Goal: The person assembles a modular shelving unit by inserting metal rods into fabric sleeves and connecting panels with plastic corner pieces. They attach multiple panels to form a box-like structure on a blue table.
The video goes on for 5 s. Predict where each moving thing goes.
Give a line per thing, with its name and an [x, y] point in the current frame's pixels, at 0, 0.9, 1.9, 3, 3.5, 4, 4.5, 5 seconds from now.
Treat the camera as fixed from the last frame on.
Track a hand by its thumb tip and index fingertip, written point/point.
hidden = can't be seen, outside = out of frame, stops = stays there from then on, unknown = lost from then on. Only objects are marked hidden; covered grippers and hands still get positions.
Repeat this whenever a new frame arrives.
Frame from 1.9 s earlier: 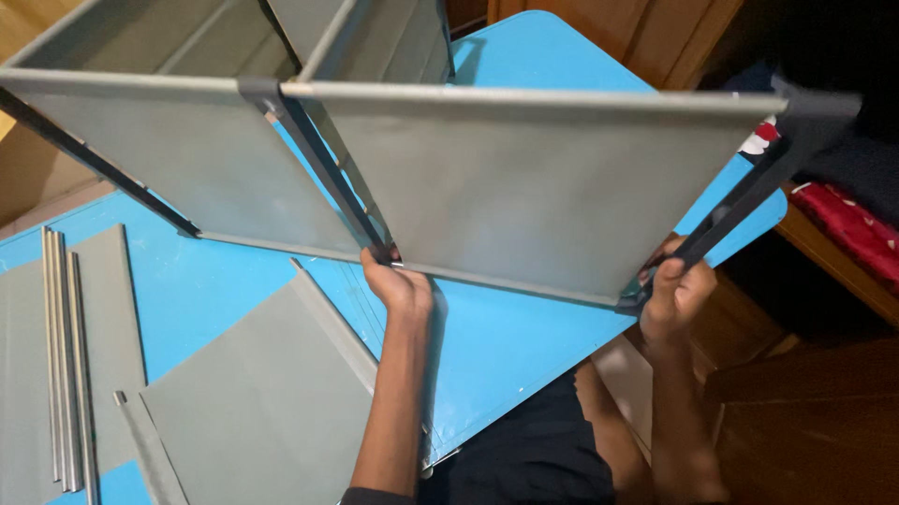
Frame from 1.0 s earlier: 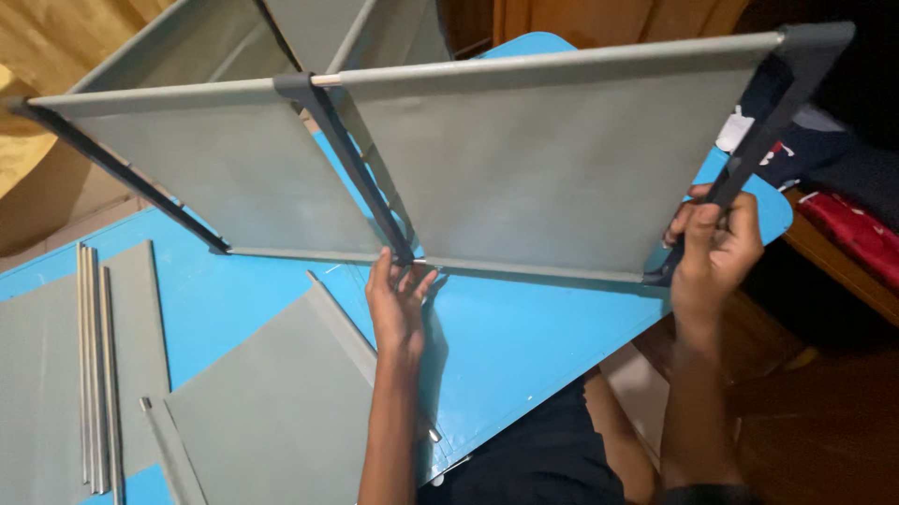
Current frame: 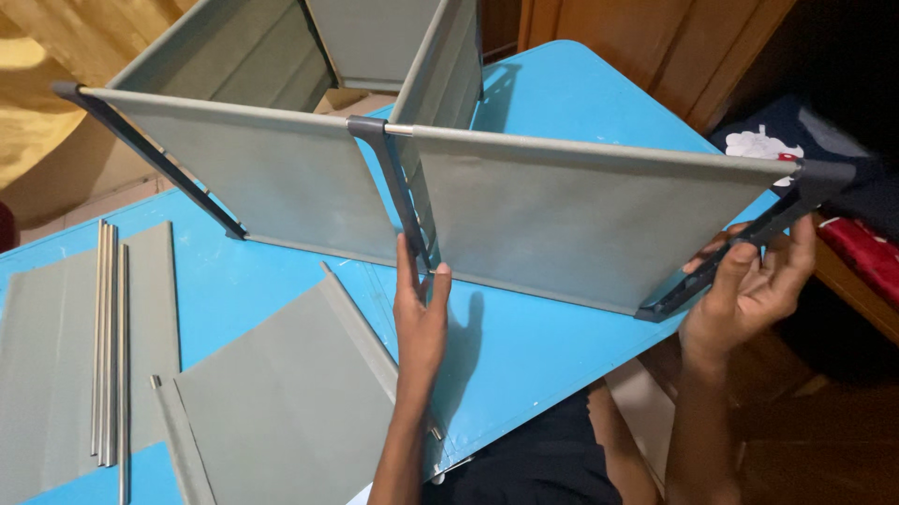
partly assembled gray fabric shelving unit: [433, 140] [415, 154] [417, 144] [427, 117] [479, 128] [473, 126] [525, 137] [537, 152]
left hand: [446, 267]/[401, 235] [375, 306]/[348, 268] [426, 217]/[364, 187] [350, 188]/[349, 169] [336, 183]/[348, 169] [327, 184]/[341, 168] [353, 184]/[350, 160] [368, 176]/[328, 114]
right hand: [741, 247]/[793, 212] [441, 326]/[439, 308] [552, 191]/[563, 159] [595, 286]/[548, 247] [496, 260]/[449, 219] [616, 72]/[654, 25] [672, 73]/[678, 69] [717, 73]/[691, 84]

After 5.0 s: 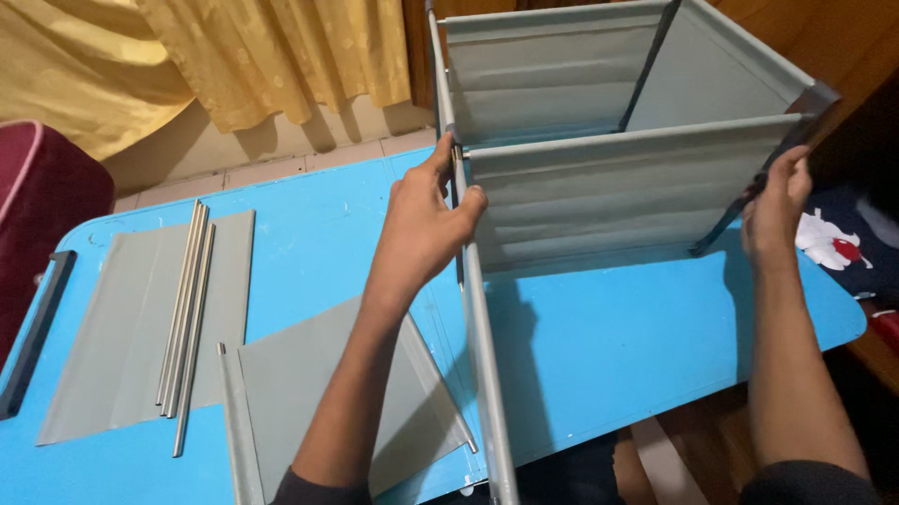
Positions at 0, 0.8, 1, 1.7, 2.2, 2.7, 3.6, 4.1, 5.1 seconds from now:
partly assembled gray fabric shelving unit: [611, 196] [630, 185] [616, 173] [585, 174] [558, 181] [504, 192] [496, 197] [540, 187] [538, 191]
left hand: [476, 191]/[447, 135] [425, 154]/[413, 108] [426, 265]/[391, 182] [535, 354]/[508, 283] [541, 364]/[520, 307] [548, 366]/[526, 304] [536, 348]/[538, 330] [577, 335]/[581, 316] [280, 413]/[263, 404]
right hand: [792, 152]/[765, 157] [831, 173]/[794, 192] [821, 182]/[786, 202] [760, 232]/[737, 238] [684, 273]/[675, 258] [591, 301]/[590, 271] [549, 311]/[568, 289] [601, 292]/[619, 271] [432, 390]/[434, 359]

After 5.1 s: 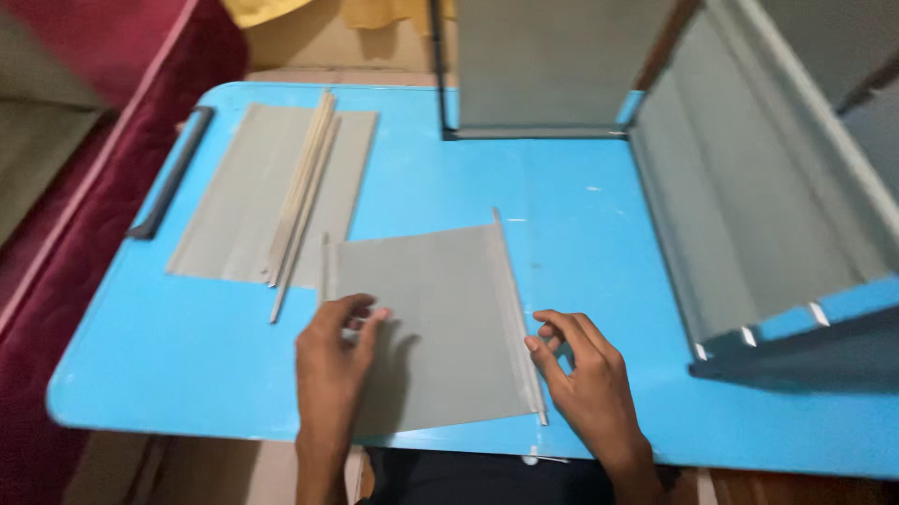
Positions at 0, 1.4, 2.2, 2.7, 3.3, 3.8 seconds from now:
gray fabric panel with two rods: [428, 330] [479, 316] [499, 314] [491, 312] [492, 310] [492, 303]
left hand: [386, 312]/[370, 299] [384, 288]/[371, 263] [396, 271]/[390, 245] [397, 264]/[396, 245] [399, 270]/[383, 241] [407, 281]/[382, 242]
right hand: [532, 342]/[542, 312] [577, 321]/[587, 275] [611, 308]/[606, 287] [583, 299]/[595, 279] [591, 294]/[587, 273] [573, 310]/[589, 280]

